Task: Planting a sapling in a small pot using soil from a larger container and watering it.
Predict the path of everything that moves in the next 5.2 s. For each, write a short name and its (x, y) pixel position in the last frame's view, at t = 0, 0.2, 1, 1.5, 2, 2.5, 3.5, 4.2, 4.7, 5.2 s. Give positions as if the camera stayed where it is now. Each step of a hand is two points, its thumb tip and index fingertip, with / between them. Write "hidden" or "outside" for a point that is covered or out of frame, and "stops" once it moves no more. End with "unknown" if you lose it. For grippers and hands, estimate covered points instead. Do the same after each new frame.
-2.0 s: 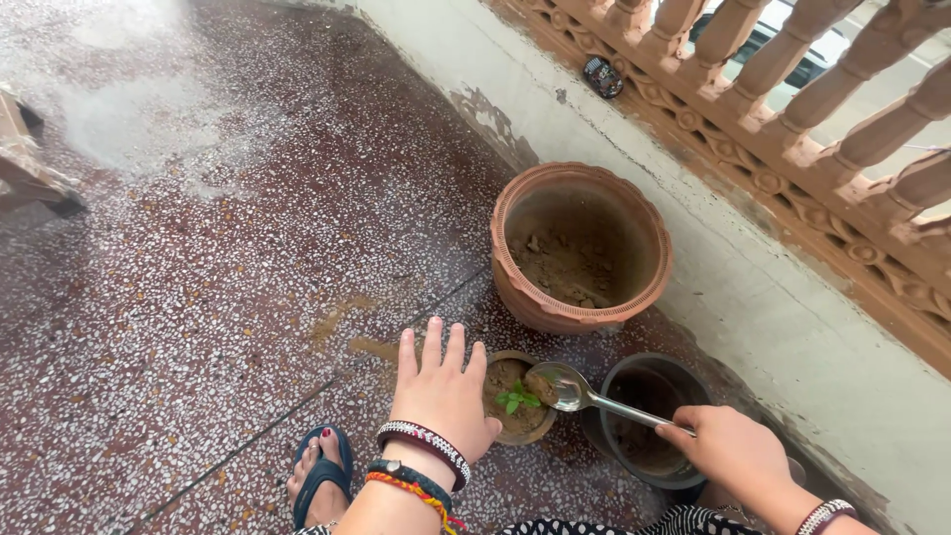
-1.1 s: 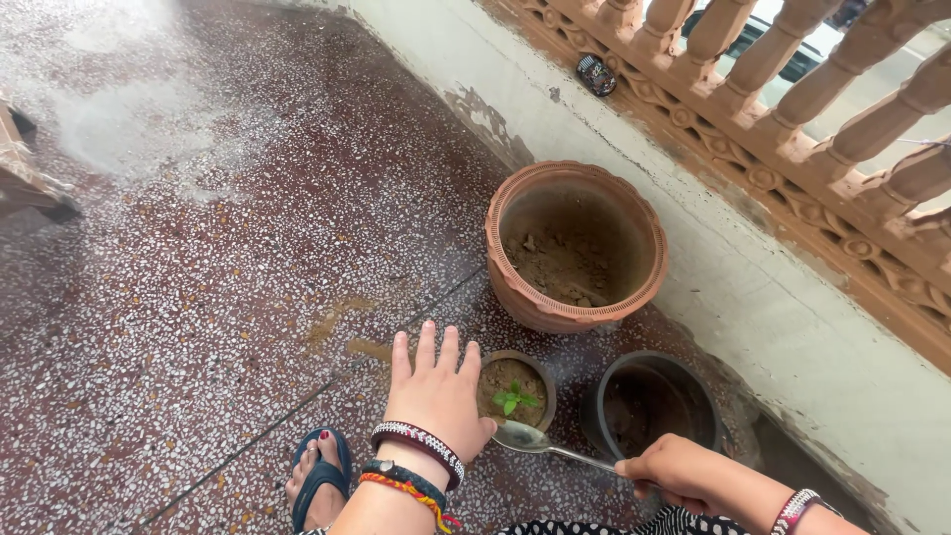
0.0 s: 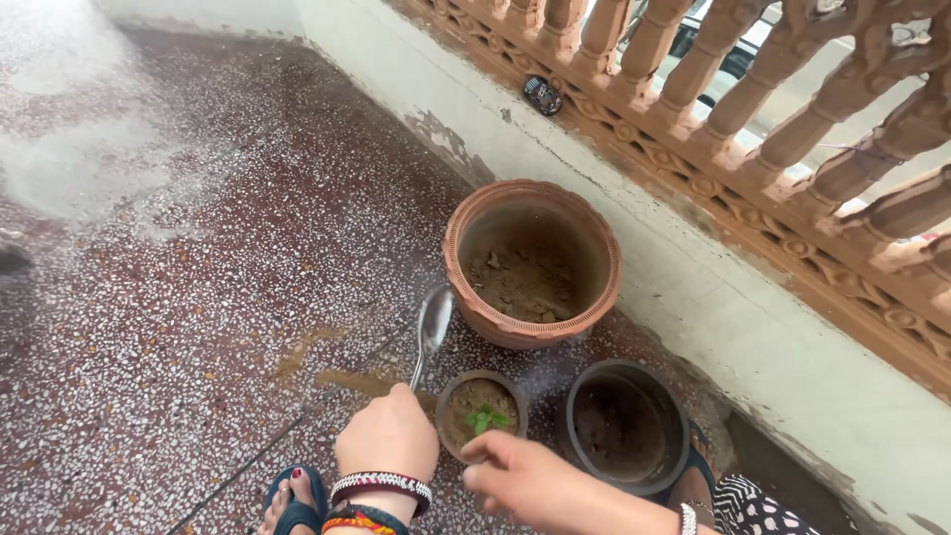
long steel spoon: (416, 377) (400, 367) (345, 383) (341, 391) (348, 385) (355, 383) (342, 407) stops
left hand: (410, 409)/(402, 418) (387, 402)/(386, 405) (321, 426)/(324, 417) (321, 432)/(325, 417) (323, 428)/(327, 420) (342, 411)/(343, 410) (351, 403)/(355, 402) (355, 403)/(360, 405) (361, 405)/(362, 406) (365, 405)/(366, 405)
right hand: (468, 475)/(461, 462) (527, 379)/(519, 373) (500, 299)/(501, 305) (517, 312)/(513, 306) (527, 325)/(523, 325) (506, 328)/(497, 329) (477, 401)/(469, 397) (500, 370)/(488, 359) (467, 417)/(488, 365) (467, 434)/(468, 401)

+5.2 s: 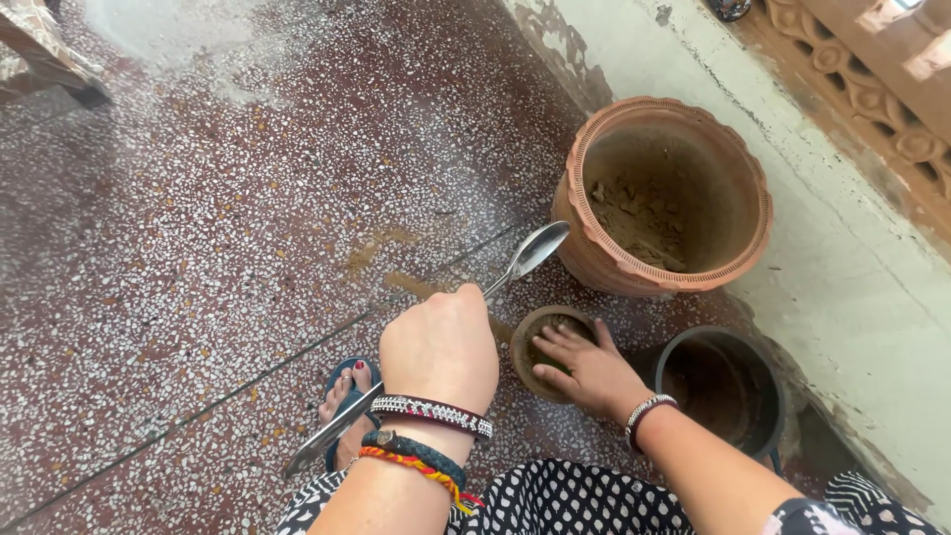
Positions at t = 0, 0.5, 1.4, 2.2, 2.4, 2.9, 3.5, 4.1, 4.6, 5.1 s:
long steel spoon: (443, 325) (449, 329) (452, 333) (454, 338) (454, 337) (449, 343) stops
left hand: (466, 322)/(465, 323) (468, 323)/(470, 326) (477, 321)/(477, 327) (481, 327)/(476, 331) (478, 326)/(477, 332) (479, 333)/(478, 340) (479, 342)/(478, 356) (479, 335)/(477, 349) stops
right hand: (539, 371)/(538, 336) (560, 406)/(572, 379) (575, 383)/(565, 333) (499, 390)/(526, 348) (559, 411)/(560, 392) (580, 358)/(578, 345) (587, 342)/(581, 325) (608, 336)/(598, 316) (579, 433)/(576, 373) (559, 423)/(534, 371)

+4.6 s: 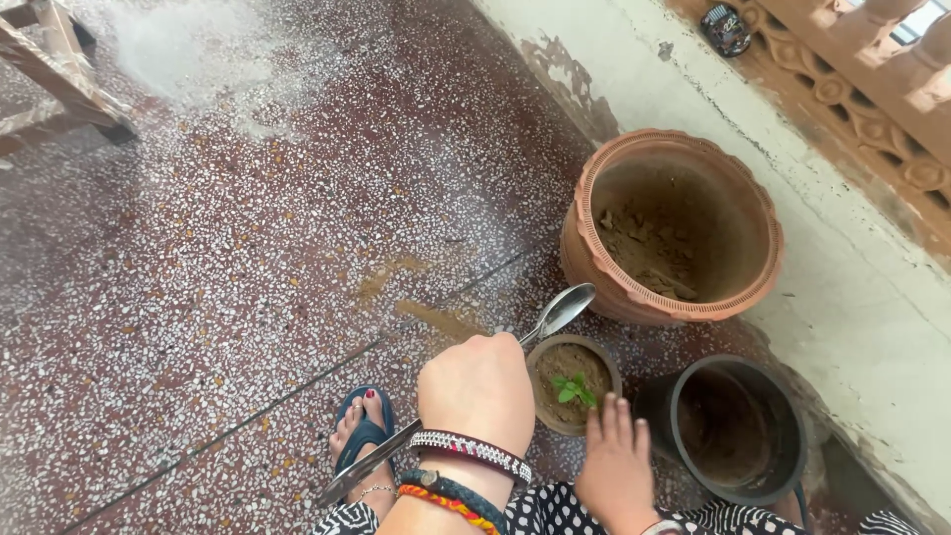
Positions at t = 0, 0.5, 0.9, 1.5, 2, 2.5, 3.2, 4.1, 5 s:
right hand: (601, 466)/(596, 403) (580, 455)/(552, 400) (621, 430)/(589, 396) (521, 398)/(558, 356) (621, 422)/(596, 383) (607, 424)/(591, 387) (609, 414)/(596, 381) (591, 422)/(585, 399) (586, 421)/(582, 388)

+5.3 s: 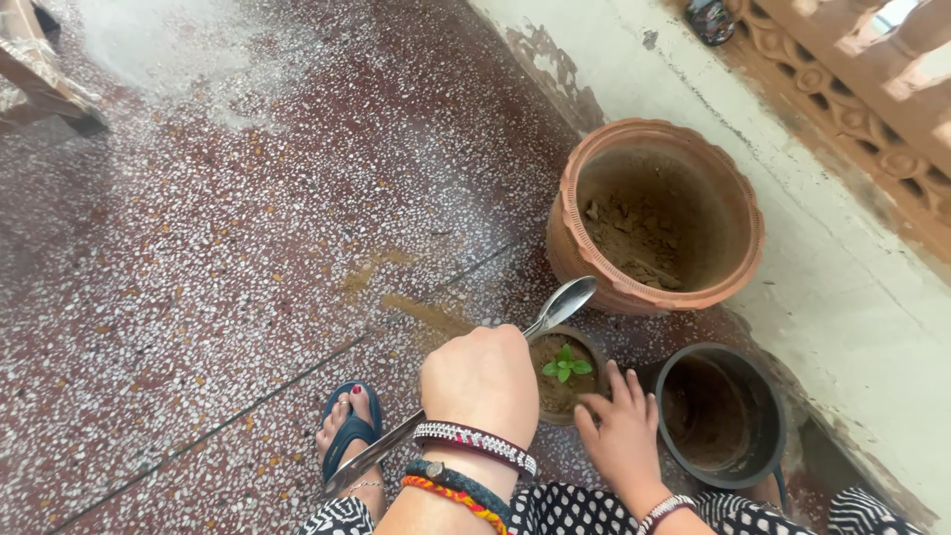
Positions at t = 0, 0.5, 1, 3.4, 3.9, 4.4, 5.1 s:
long steel spoon: (475, 373) (498, 349) (523, 318) hidden hidden (734, 360) (663, 264)
flat beige stone shard: hidden hidden hidden hidden hidden (673, 222) (625, 313)
left hand: (506, 356)/(507, 370) (527, 344)/(524, 357) (529, 344)/(530, 336) (668, 245)/(672, 244) (656, 276)/(637, 266) (673, 224)/(654, 224) (608, 333)/(601, 322)
right hand: (580, 415)/(582, 394) (862, 373)/(862, 325) (814, 333)/(780, 330) unknown

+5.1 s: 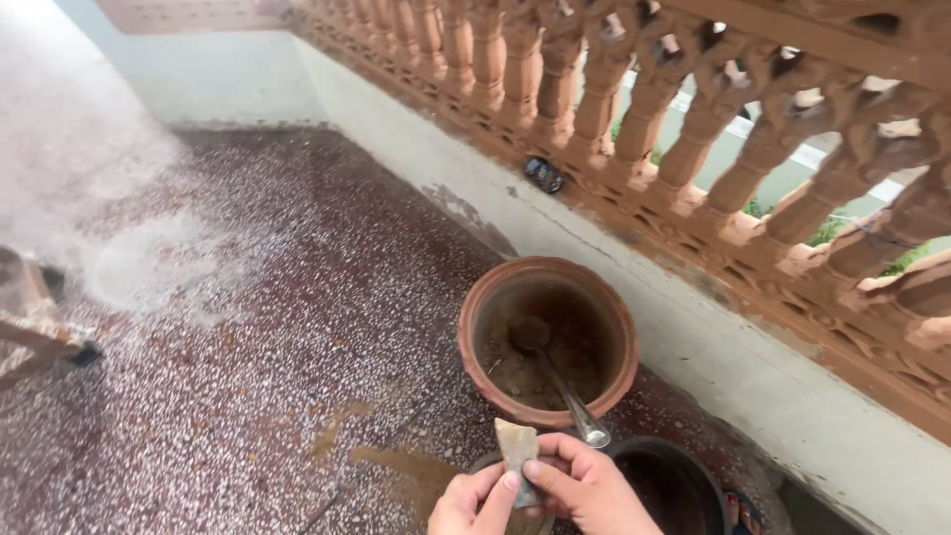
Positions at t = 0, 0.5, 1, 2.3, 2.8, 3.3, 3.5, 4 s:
flat beige stone shard: (517, 455) (557, 494) outside hidden hidden hidden hidden hidden
left hand: (508, 477)/(508, 463) (432, 470)/(419, 447) (406, 486)/(401, 448) (403, 517)/(395, 477) (413, 495)/(411, 471) (456, 467)/(437, 443) (445, 465)/(428, 431) (447, 478)/(426, 435)
right hand: (535, 465)/(522, 447) (567, 496)/(571, 486) outside/(592, 532) unknown

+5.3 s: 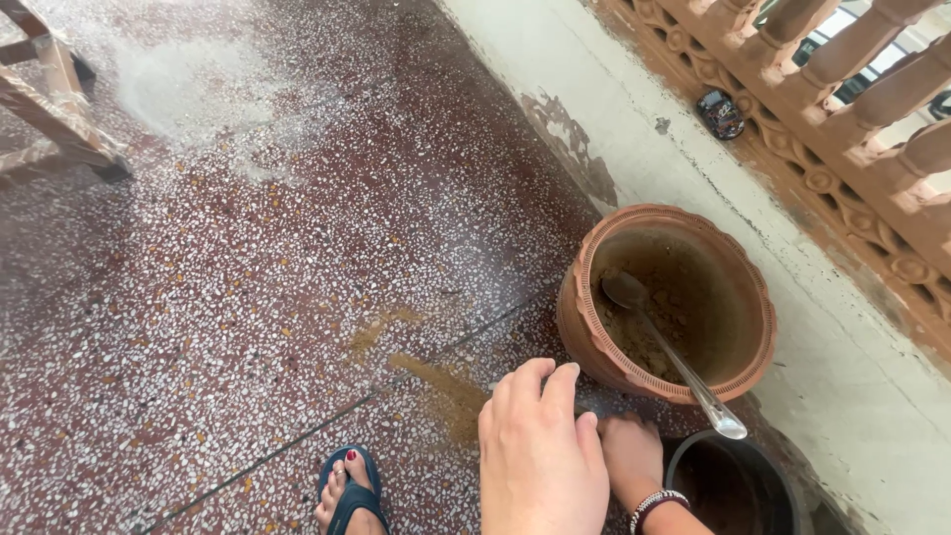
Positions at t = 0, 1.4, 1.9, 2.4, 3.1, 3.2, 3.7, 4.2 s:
right hand: (589, 433)/(594, 440) (566, 450)/(573, 442) (585, 437)/(590, 436) (590, 447)/(596, 447) (575, 431)/(573, 419) (561, 429)/(558, 413) (558, 434)/(549, 416) (567, 437)/(566, 424)

